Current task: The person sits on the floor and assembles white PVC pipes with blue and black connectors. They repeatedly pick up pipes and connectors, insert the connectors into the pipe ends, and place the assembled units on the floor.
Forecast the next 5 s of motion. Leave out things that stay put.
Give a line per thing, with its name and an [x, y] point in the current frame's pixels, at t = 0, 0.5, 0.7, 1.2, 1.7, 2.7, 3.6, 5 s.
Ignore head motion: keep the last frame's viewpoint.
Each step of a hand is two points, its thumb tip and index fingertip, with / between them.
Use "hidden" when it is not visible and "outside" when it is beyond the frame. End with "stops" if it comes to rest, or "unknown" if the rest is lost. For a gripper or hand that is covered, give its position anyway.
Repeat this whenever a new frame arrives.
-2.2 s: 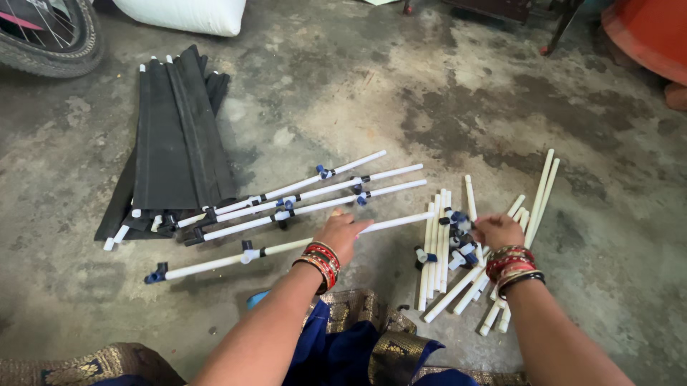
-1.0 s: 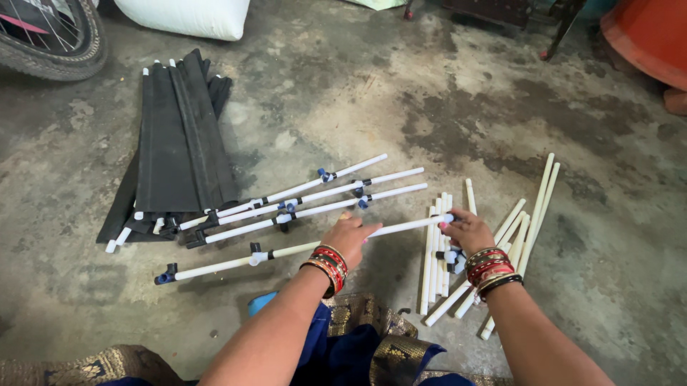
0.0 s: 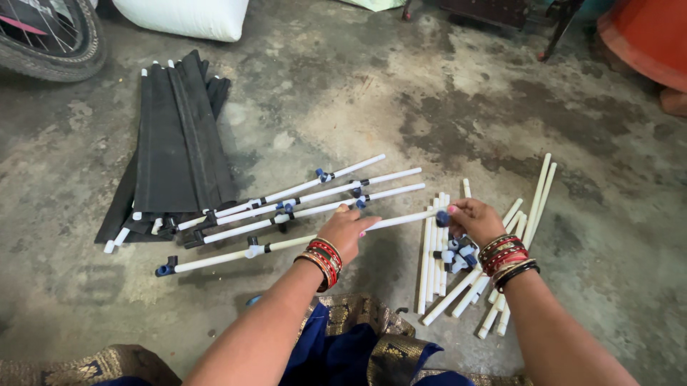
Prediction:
long white pipe assembly with connectors: [282, 246] [287, 249] [288, 245] [287, 249] [289, 248] [292, 251] [276, 258] [273, 258]
white PVC pipe segment: [399, 221] [399, 218] [398, 220] [398, 223] [399, 225] [403, 221] [386, 239] [383, 238]
blue, black and white connector: [443, 217] [443, 211] [443, 206] [444, 213] [445, 213] [445, 206] [425, 227] [427, 226]
left hand: [355, 233]/[378, 219] [359, 233]/[381, 218] [361, 233]/[381, 218] [359, 235]/[380, 222] [359, 238]/[383, 222] [364, 235]/[384, 220] [342, 250]/[363, 238] [343, 246]/[360, 238]
right hand: [451, 209]/[447, 209] [456, 205]/[450, 200] [456, 196]/[455, 217] [455, 206]/[452, 216] [457, 204]/[453, 222] [462, 207]/[456, 203] [434, 233]/[430, 225] [435, 231]/[434, 226]

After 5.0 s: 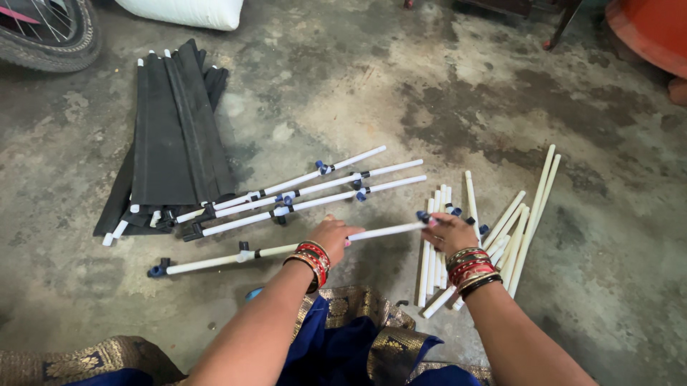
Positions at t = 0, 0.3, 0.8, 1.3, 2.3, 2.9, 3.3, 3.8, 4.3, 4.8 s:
blue, black and white connector: [427, 220] [449, 217] [438, 219] [436, 221] [438, 222] [435, 218] [437, 225] [435, 232] [432, 220] [434, 218]
right hand: [435, 225]/[435, 220] [458, 221]/[454, 209] [439, 225]/[437, 216] [434, 226]/[426, 214] [448, 213]/[437, 220] [448, 207]/[438, 218] [443, 219]/[445, 221] [445, 220]/[443, 221] [446, 212]/[437, 217] [455, 205]/[442, 217]

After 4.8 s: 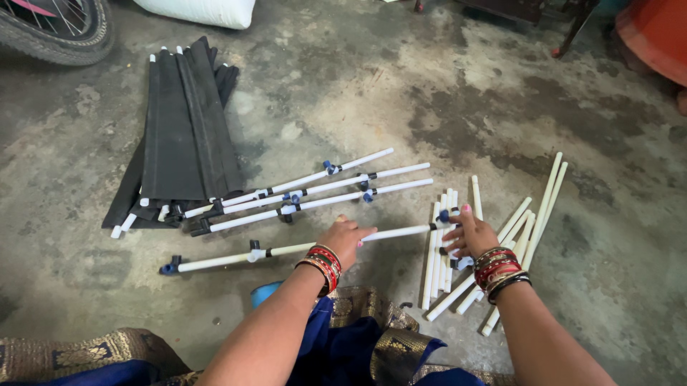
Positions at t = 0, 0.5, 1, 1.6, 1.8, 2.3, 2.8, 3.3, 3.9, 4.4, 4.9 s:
blue, black and white connector: [442, 220] [441, 219] [442, 220] [442, 224] [432, 212] [432, 213] [438, 220] [441, 216] [439, 214] [443, 213] [470, 221]
right hand: [463, 207]/[450, 219] [458, 214]/[451, 216] [453, 214]/[453, 210] [474, 209]/[461, 213] [492, 202]/[468, 215] [495, 197]/[469, 204] [480, 194]/[464, 201] [481, 198]/[463, 204] [464, 208]/[451, 211] [452, 217]/[451, 209] [475, 232]/[482, 223]

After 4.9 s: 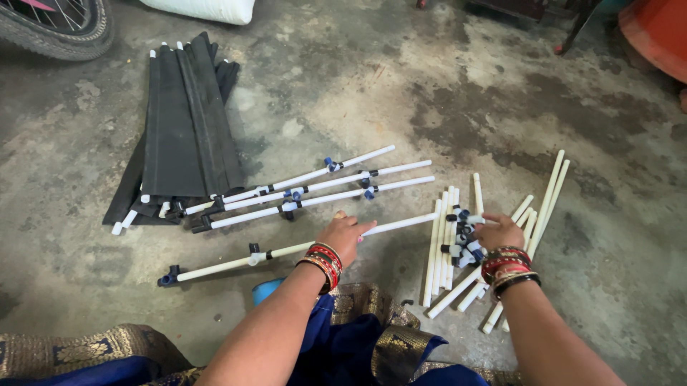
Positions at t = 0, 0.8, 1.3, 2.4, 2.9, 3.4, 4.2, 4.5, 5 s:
long white pipe assembly with connectors: [286, 251] [286, 254] [286, 254] [289, 245] [290, 248] [293, 245] [289, 251] [289, 251] [302, 254]
white PVC pipe segment: [397, 224] [398, 227] [399, 228] [402, 221] [403, 224] [403, 218] [402, 225] [402, 226] [414, 229]
blue, black and white connector: [453, 250] [460, 242] [462, 225] [455, 211] [455, 210] [449, 204] [468, 229] [450, 247] hidden
left hand: [356, 238]/[375, 225] [353, 241]/[376, 227] [356, 243]/[376, 228] [360, 233]/[378, 221] [361, 236]/[380, 225] [364, 232]/[383, 219] [360, 238]/[378, 225] [361, 239]/[377, 226] [376, 242]/[389, 230]
right hand: [476, 231]/[484, 221] [457, 249]/[462, 237] [467, 228]/[460, 218] [470, 210]/[450, 207] [465, 214]/[458, 217] [456, 210]/[449, 215] [464, 235]/[478, 230] [454, 255]/[458, 246] [439, 215]/[434, 217]

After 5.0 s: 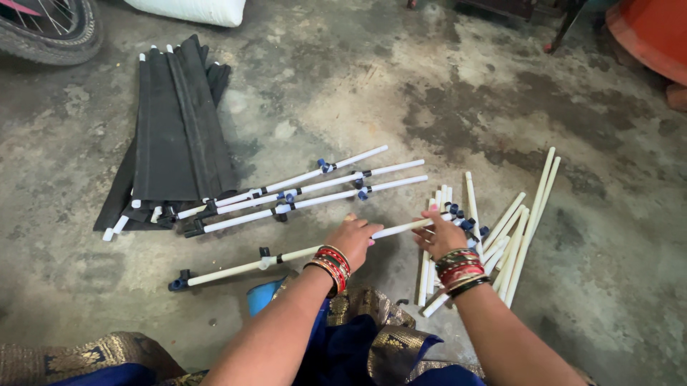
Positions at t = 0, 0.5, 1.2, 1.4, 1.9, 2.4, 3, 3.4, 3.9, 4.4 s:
long white pipe assembly with connectors: [295, 255] [313, 253] [326, 257] [323, 250] [329, 260] [331, 257] [306, 262] [311, 264] stops
white PVC pipe segment: [406, 227] [428, 230] [464, 224] [455, 233] [473, 217] [469, 229] [541, 258] [525, 263] [516, 245] [516, 245]
short white PVC pipe: [466, 287] [466, 287] [466, 287] [466, 287] [466, 287] [466, 287] [466, 287] [466, 287] [466, 287] [481, 275]
left hand: [369, 242]/[381, 229] [395, 240]/[396, 234] [410, 239]/[411, 234] [412, 241]/[410, 237] [423, 234]/[419, 228] [423, 241]/[424, 233] [390, 229]/[389, 230] [395, 236]/[393, 235] [394, 235]/[394, 236] [398, 239]/[398, 237]
right hand: [431, 212]/[426, 215] [489, 201]/[470, 226] [475, 201]/[462, 225] [461, 215]/[447, 226] [491, 193]/[469, 211] [469, 213]/[439, 221] [507, 274]/[518, 265] [505, 284]/[515, 278] [474, 264]/[493, 285] [466, 266]/[487, 285]

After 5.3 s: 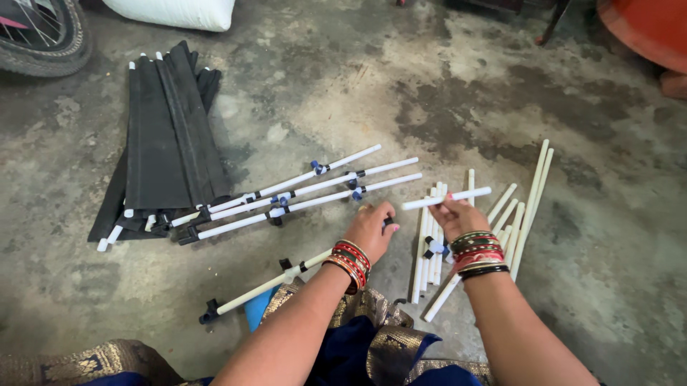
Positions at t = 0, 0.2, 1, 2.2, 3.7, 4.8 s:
long white pipe assembly with connectors: [315, 261] [313, 256] [313, 248] [302, 224] [304, 207] [305, 214]
short white PVC pipe: [447, 198] [433, 204] [432, 191] [428, 180] [430, 198] [432, 213]
left hand: [396, 226]/[391, 214] [392, 220]/[386, 209] [388, 209]/[380, 200] [385, 196]/[378, 188] [375, 206]/[377, 197] [377, 217]/[381, 212]
right hand: [448, 203]/[450, 199] [435, 205]/[436, 199] [433, 192]/[431, 188] [437, 185]/[451, 186] [404, 204]/[408, 194] [411, 215]/[411, 212]

